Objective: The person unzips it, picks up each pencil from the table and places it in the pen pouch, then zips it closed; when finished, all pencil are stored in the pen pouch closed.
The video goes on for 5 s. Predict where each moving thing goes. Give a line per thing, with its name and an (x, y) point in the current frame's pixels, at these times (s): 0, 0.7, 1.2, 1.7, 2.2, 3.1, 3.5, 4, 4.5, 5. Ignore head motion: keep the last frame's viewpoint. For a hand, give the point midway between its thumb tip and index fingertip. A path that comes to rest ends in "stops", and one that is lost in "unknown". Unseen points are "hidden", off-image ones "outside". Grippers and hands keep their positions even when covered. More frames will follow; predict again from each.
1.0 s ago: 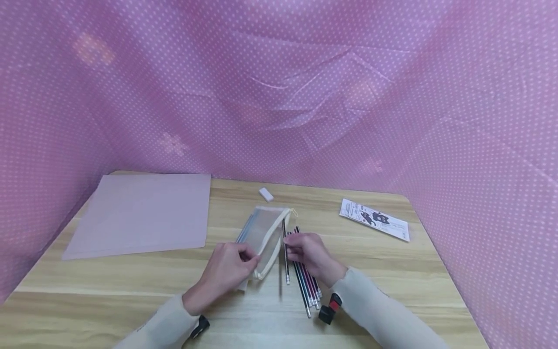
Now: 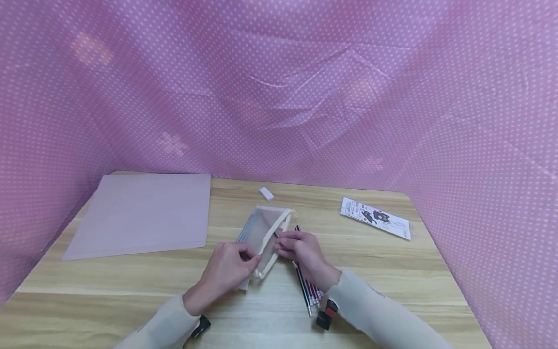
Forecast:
black striped pencil: (275, 234) (275, 240) (263, 243) hidden hidden hidden hidden hidden hidden hidden
black striped pencil: (310, 261) (310, 261) (310, 261) (310, 261) (310, 261) (315, 261) (315, 259) (315, 241) (290, 242) (275, 253)
left hand: (255, 260) (256, 256) (254, 254) (250, 250) (246, 257) (247, 260) stops
right hand: (276, 237) (282, 246) (277, 241) (311, 238) (309, 252) (309, 254) (309, 255) (311, 238) (288, 238) (272, 248)

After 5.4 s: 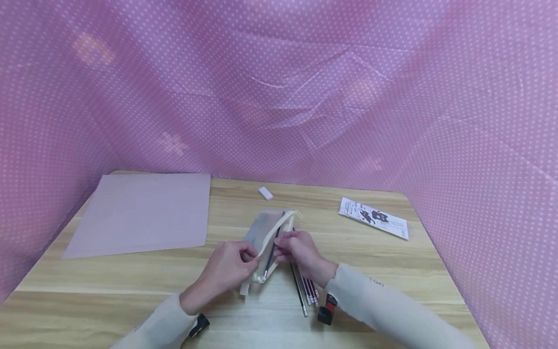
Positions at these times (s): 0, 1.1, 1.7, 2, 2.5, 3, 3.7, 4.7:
red striped pencil: (307, 263) (307, 263) (307, 263) (307, 263) (308, 261) (318, 258) (303, 246) (272, 244)
right hand: (271, 240) (292, 229) (304, 245) (300, 254) (301, 253) (311, 252) (297, 239) (270, 235)

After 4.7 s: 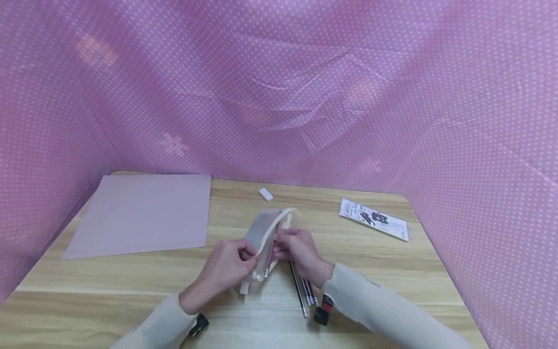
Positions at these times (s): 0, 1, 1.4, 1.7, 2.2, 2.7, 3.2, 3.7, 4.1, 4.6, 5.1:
red striped pencil: (305, 271) (305, 271) (305, 271) (305, 271) (306, 270) (311, 261) (307, 249) (298, 251) (288, 256) (275, 250) (268, 244)
right hand: (271, 236) (289, 231) (300, 231) (301, 239) (299, 258) (302, 252) (301, 239) (293, 240) (283, 244) (272, 237) (269, 235)

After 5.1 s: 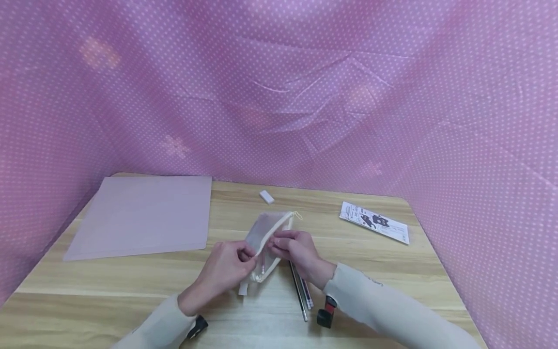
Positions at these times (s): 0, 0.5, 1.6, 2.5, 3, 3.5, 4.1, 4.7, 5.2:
red striped pencil: (302, 272) (302, 272) (302, 272) (306, 272) (304, 260) (298, 251) (283, 257) (268, 247) hidden
right hand: (270, 237) (276, 233) (295, 249) (295, 259) (297, 246) (295, 237) (277, 241) (271, 232) (273, 234)

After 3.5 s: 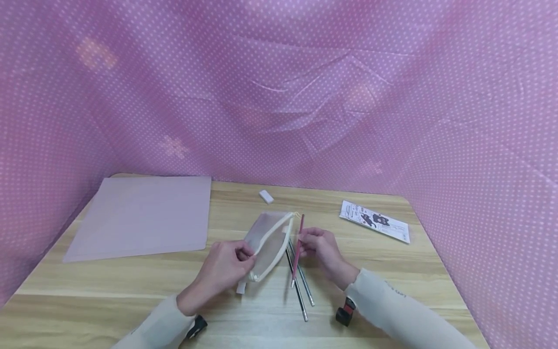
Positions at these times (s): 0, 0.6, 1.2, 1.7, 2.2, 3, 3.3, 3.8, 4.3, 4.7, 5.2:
red striped pencil: (297, 251) (282, 258) (268, 247) hidden hidden hidden hidden hidden hidden hidden hidden
teal striped pencil: (302, 272) (302, 272) (302, 272) (302, 272) (302, 272) (301, 272) (305, 266) (308, 247) (288, 255) (276, 256) (270, 248)
right hand: (294, 237) (277, 241) (270, 232) (273, 234) (289, 251) (294, 263) (298, 260) (302, 244) (284, 249) (272, 251) (268, 240)

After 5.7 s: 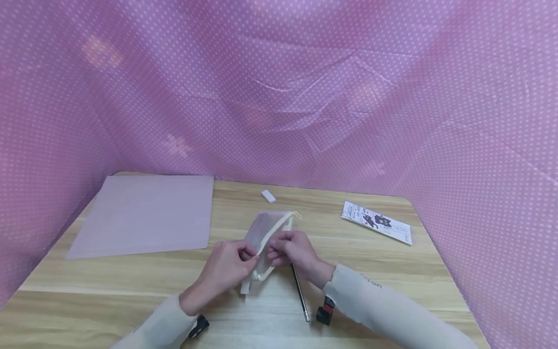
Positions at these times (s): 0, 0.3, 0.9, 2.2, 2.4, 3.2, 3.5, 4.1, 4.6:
black striped pencil: (297, 282) (297, 282) (297, 282) (303, 282) (301, 278) (280, 256) (270, 246) hidden hidden
right hand: (265, 242) (274, 238) (294, 241) (291, 265) (291, 262) (275, 239) (273, 233) (275, 232) (299, 218)

